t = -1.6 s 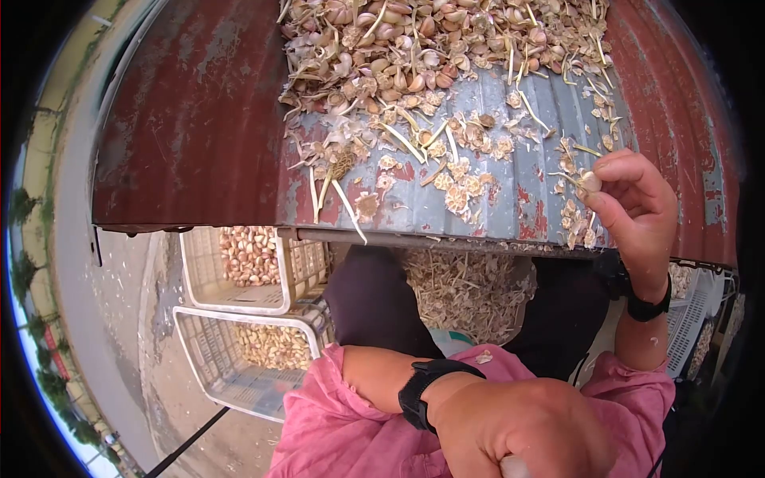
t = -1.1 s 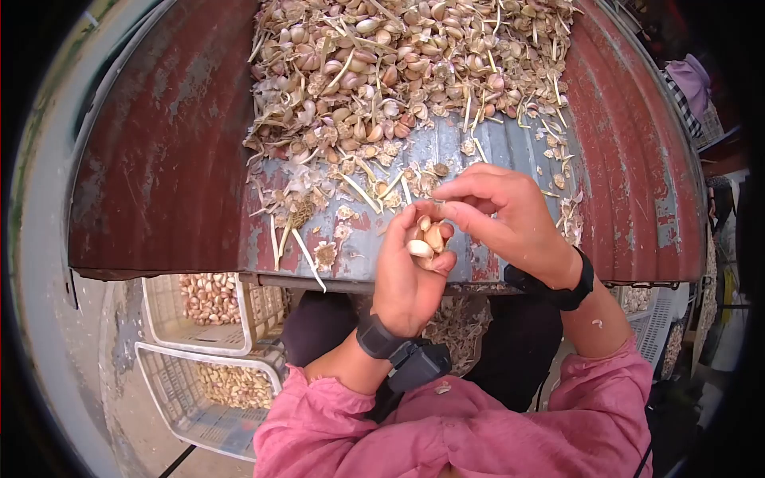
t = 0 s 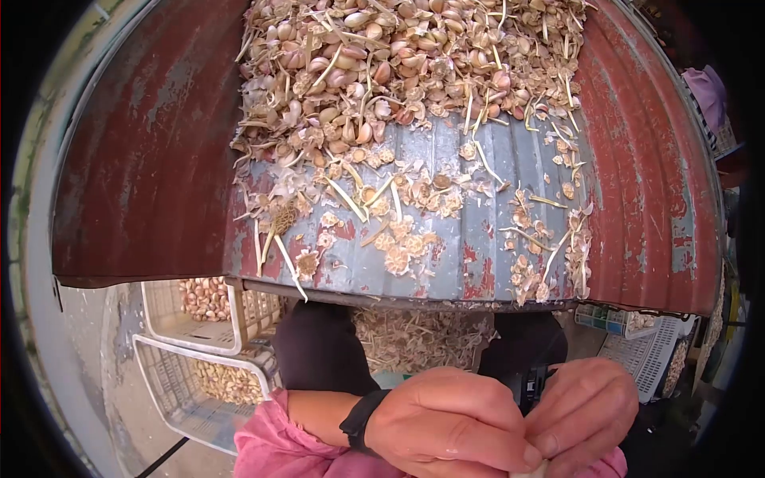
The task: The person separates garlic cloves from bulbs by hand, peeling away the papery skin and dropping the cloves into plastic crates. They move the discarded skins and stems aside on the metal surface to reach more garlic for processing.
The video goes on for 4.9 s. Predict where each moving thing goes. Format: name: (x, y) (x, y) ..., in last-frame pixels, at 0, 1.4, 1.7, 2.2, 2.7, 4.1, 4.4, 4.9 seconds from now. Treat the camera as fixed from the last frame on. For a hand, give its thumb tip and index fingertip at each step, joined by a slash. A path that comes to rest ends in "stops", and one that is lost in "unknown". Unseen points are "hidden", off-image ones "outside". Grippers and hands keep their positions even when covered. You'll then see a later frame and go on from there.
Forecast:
handful of garlic cloves: (528, 471) (424, 259) (412, 253) (450, 259) (462, 268) (452, 269) (457, 270) (444, 258)
small garlic bulb piece: hidden (410, 110) (437, 156) (481, 241) (498, 247) (484, 244) (550, 218) hidden
left hand: (510, 450)/(534, 426) (410, 220)/(423, 213) (404, 216)/(415, 210) (480, 246)/(479, 232) (491, 257)/(494, 236) (474, 252)/(477, 231) (455, 230)/(472, 230) (435, 217)/(443, 211)
right hand: (529, 468)/(540, 465) (428, 121)/(421, 107) (435, 164)/(427, 148) (490, 243)/(486, 225) (521, 229)/(521, 201) (492, 256)/(497, 235) (537, 228)/(531, 207) (501, 108)/(499, 104)

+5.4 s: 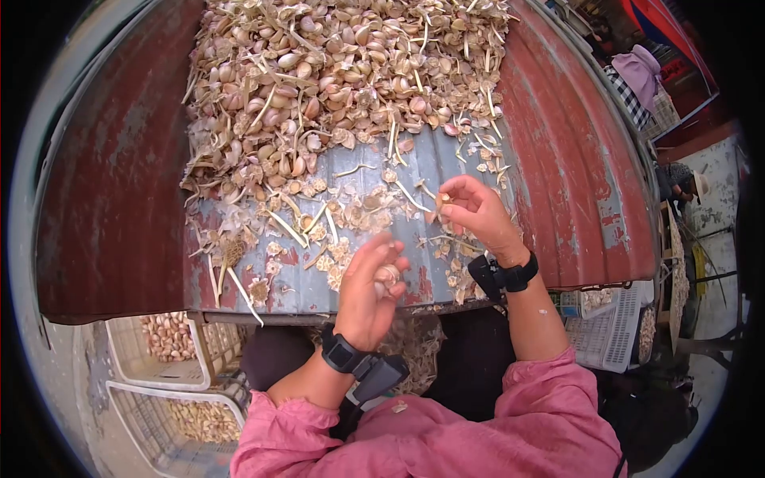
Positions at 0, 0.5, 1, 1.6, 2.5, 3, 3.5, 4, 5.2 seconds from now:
handful of garlic cloves: (386, 280) (395, 272) (388, 270) (424, 293) outside (159, 348) hidden hidden hidden
garlic bulb piece with stem: hidden hidden hidden (421, 221) (426, 217) (438, 326) (464, 268) (483, 239) hidden
left hand: (382, 245)/(388, 236) (377, 241)/(397, 245) (376, 237)/(389, 238) (422, 275)/(431, 263) outside (150, 359)/(150, 340) (453, 273)/(457, 253) (420, 239)/(427, 225) (384, 200)/(393, 201)
right hand: (441, 212)/(440, 197) (437, 161)/(434, 149) (421, 195)/(416, 179) (451, 204)/(444, 195) (431, 228)/(426, 215) (447, 322)/(439, 307) (467, 267)/(453, 249) (487, 242)/(471, 218) (423, 182)/(419, 158)

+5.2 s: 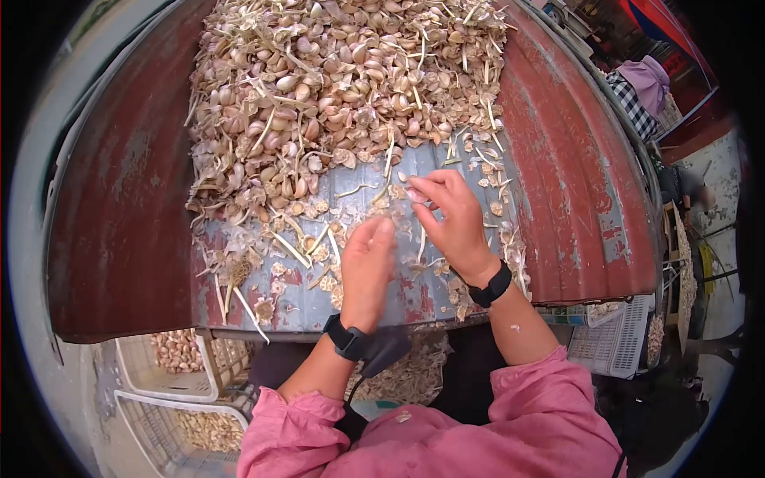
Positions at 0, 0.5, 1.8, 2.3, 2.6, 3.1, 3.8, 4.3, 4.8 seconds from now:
handful of garlic cloves: hidden (401, 268) hidden (391, 264) (383, 261) (387, 265) (389, 265) (390, 267) (385, 272)
left hand: (383, 224)/(392, 223) (421, 261)/(414, 257) (411, 252)/(425, 256) (376, 237)/(390, 234) (370, 232)/(380, 231) (375, 238)/(385, 239) (375, 242)/(387, 236) (378, 246)/(388, 243) (365, 246)/(383, 238)
right hand: (421, 204)/(417, 180) (431, 248)/(422, 247) (453, 237)/(441, 244) (417, 160)/(410, 154) (416, 171)/(407, 169) (453, 193)/(452, 182) (436, 231)/(438, 219) (416, 194)/(414, 189) (406, 211)/(401, 203)

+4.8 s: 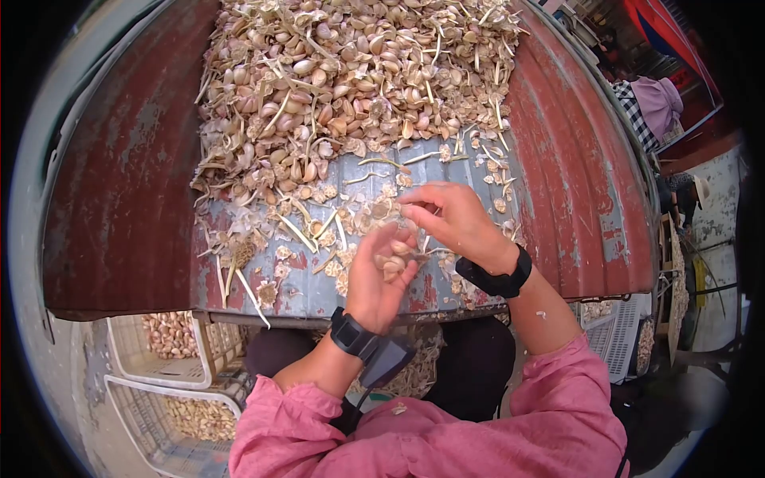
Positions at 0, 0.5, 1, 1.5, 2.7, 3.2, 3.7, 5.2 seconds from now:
large pale garlic clove: hidden (422, 171) (522, 322) hidden hidden hidden (384, 265) (383, 267)
left hand: (375, 232)/(393, 225) (377, 228)/(387, 227) (385, 232)/(395, 230) (391, 235)/(401, 233) (378, 230)/(390, 231) (381, 230)/(394, 234) (372, 226)/(397, 225) (378, 226)/(394, 228)
right hand: (418, 200)/(413, 192) (424, 173)/(419, 168) (513, 358)/(528, 324) outside (520, 473)/(520, 470) outside (418, 249)/(406, 225) (478, 233)/(450, 221)

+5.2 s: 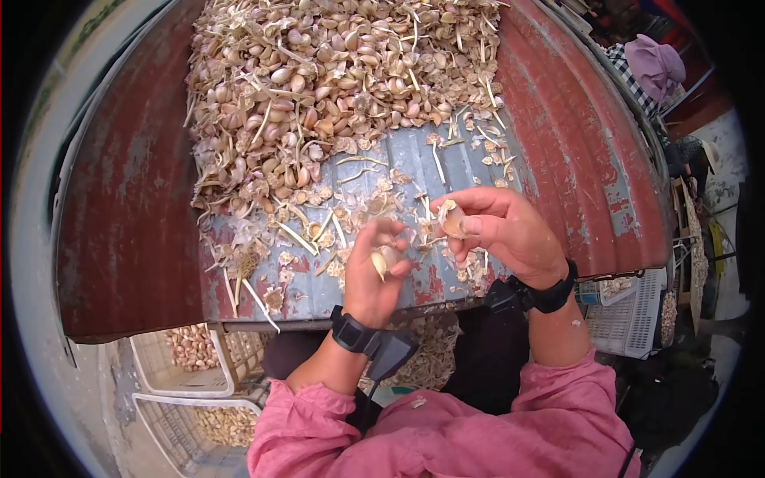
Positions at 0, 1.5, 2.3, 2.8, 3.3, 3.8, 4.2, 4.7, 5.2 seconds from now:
handful of garlic cloves: (385, 256) (406, 264) (396, 260) (404, 258) (402, 260) (406, 293) (168, 344) hidden hidden
large pale garlic clove: (380, 263) (400, 277) (393, 276) (400, 275) (398, 274) (408, 305) hidden hidden hidden
pinkish garlic clove: hidden hidden hidden (439, 107) (445, 159) outside hidden hidden hidden
left hand: (370, 223)/(387, 223) (389, 222)/(422, 218) (382, 224)/(401, 223) (391, 226)/(410, 223) (388, 225)/(405, 225) (380, 265)/(398, 268) (154, 355)/(171, 331) (287, 316)/(303, 300) (421, 256)/(407, 213)
right hand: (463, 221)/(436, 211) (455, 301)/(441, 273) (450, 170)/(442, 165) (436, 123)/(435, 120) (452, 165)/(443, 166) outside (505, 390)/(497, 381) (523, 277)/(509, 264) (476, 63)/(473, 69)

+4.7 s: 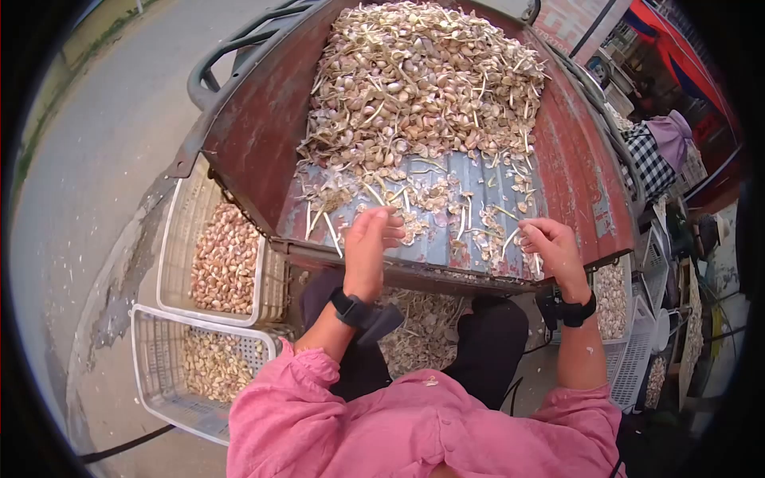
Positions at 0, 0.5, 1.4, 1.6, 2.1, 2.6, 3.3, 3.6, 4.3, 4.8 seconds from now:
left hand: (383, 214)/(394, 212) (461, 228)/(457, 199) (494, 314)/(504, 295) (496, 309)/(501, 298) (467, 237)/(464, 244) (486, 246)/(487, 250) (489, 250)/(489, 245) (481, 243)/(485, 242) (426, 229)/(431, 228) (459, 238)/(466, 245)
right hand: (530, 228)/(522, 223) (520, 117)/(517, 122) (465, 172)/(478, 173) (485, 193)/(484, 188) (473, 249)/(473, 237) (514, 239)/(504, 239) (499, 243)/(497, 254) (503, 235)/(498, 238) (467, 246)/(469, 239) (472, 241)/(467, 231)

